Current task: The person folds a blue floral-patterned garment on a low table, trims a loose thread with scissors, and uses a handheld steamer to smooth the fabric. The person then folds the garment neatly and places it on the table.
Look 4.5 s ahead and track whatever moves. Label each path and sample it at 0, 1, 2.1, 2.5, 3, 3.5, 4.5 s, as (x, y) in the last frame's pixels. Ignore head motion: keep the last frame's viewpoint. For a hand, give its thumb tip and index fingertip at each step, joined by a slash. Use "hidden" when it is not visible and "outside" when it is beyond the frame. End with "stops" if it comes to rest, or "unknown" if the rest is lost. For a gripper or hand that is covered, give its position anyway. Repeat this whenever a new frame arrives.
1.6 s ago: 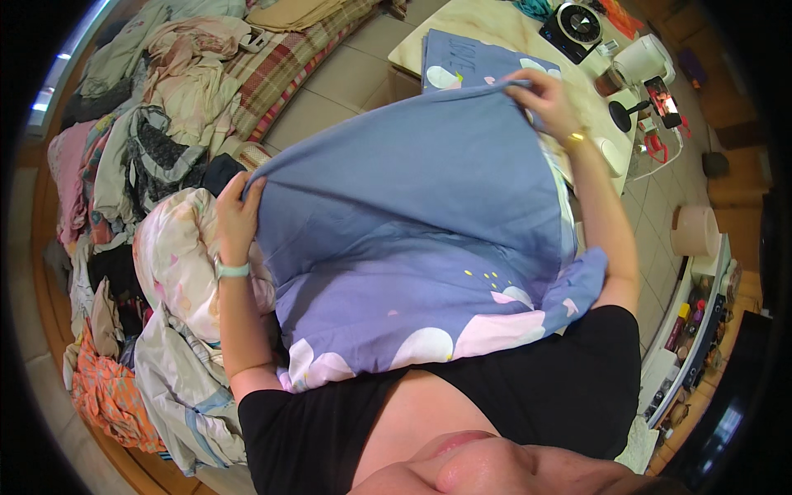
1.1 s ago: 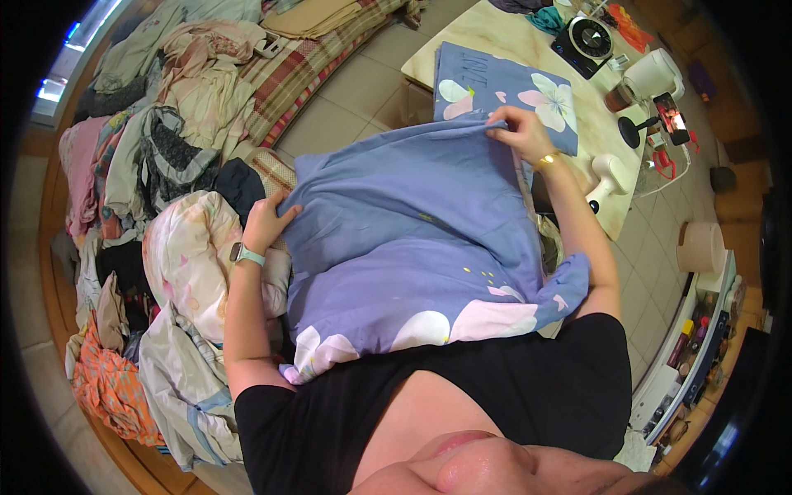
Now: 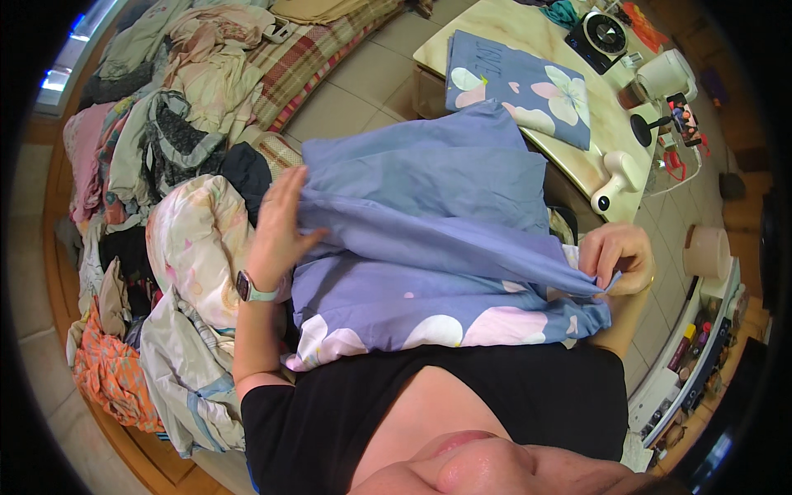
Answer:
large blue floral sheet: (433, 241) (347, 201) (209, 75) (329, 243) (350, 238) (339, 226) (327, 247)
left hand: (318, 229)/(305, 166) (82, 229)/(96, 210) (40, 299)/(40, 289) (139, 337)/(137, 331) (339, 224)/(313, 155) (199, 201)/(200, 167) (125, 356)/(127, 345)
right hand: (597, 299)/(602, 282) (517, 211)/(504, 183) outside (493, 251)/(491, 241) (478, 189)/(478, 164) (481, 195)/(477, 175) (620, 175)/(613, 168)

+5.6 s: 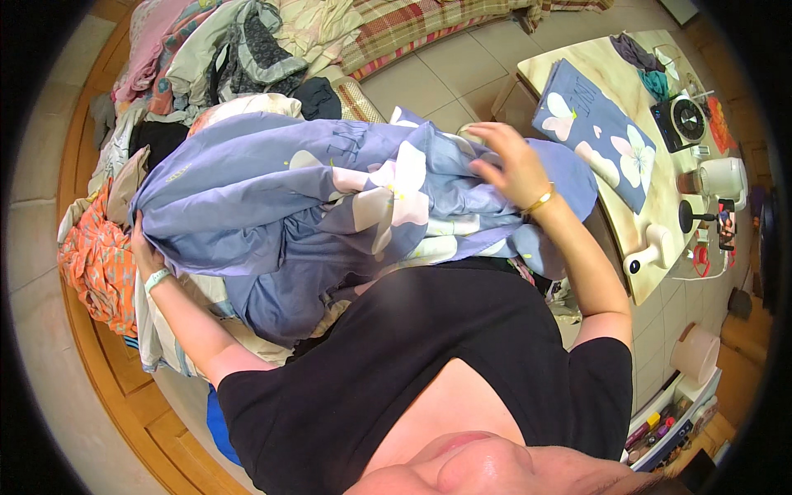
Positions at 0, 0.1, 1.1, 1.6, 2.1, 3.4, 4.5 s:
large blue floral sheet: (353, 210) (347, 209) (386, 169) (337, 90) (387, 91) (337, 207) (382, 162)
left hand: (138, 211)/(149, 202) (139, 211)/(150, 201) (117, 174)/(129, 173) unknown
right hand: (468, 167)/(461, 129) (438, 166)/(422, 128) (559, 65)/(552, 66) unknown

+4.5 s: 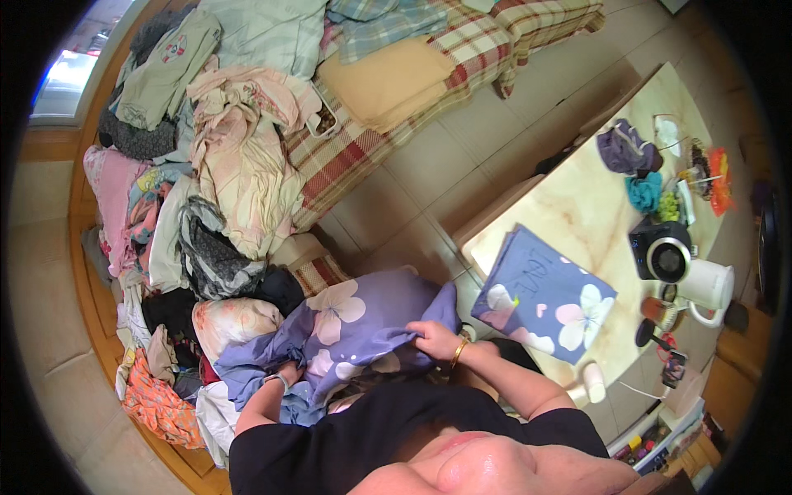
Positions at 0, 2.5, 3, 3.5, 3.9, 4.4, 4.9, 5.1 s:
large blue floral sheet: (346, 334) outside outside hidden hidden hidden hidden hidden

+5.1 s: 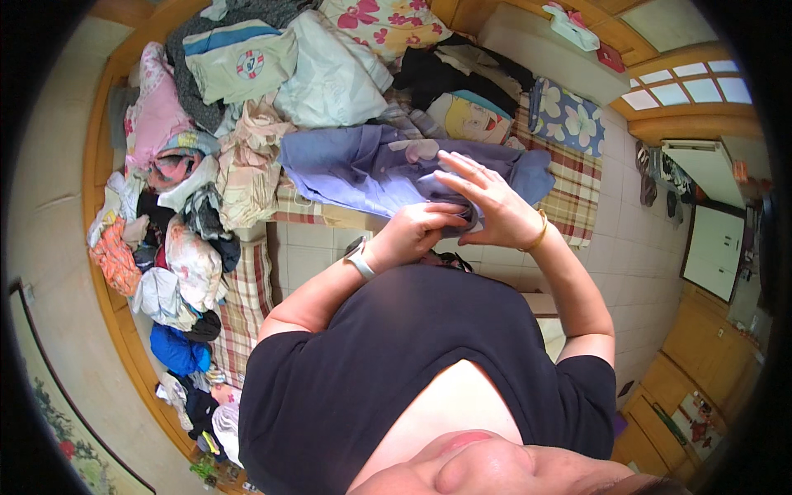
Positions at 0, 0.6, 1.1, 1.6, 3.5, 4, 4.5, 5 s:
large blue floral sheet: (396, 173) (408, 174) (389, 167) (385, 167) hidden (489, 29) (476, 81) (433, 173)
left hand: (439, 226)/(462, 221) (433, 225)/(458, 213) (432, 216)/(457, 204) (424, 213)/(438, 201) unknown
right hand: (463, 235)/(440, 173) (498, 173)/(491, 156) (480, 207)/(474, 189) (491, 215)/(507, 206) unknown

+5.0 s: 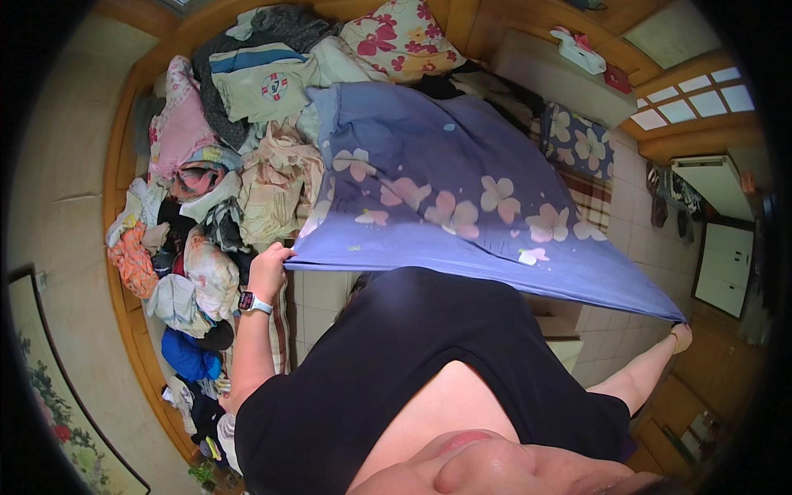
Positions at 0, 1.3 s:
large blue floral sheet: (445, 198) (472, 210)
left hand: (282, 261)/(292, 255) (235, 218)/(235, 206)
right hand: (685, 325)/(686, 324) (642, 357)/(641, 354)

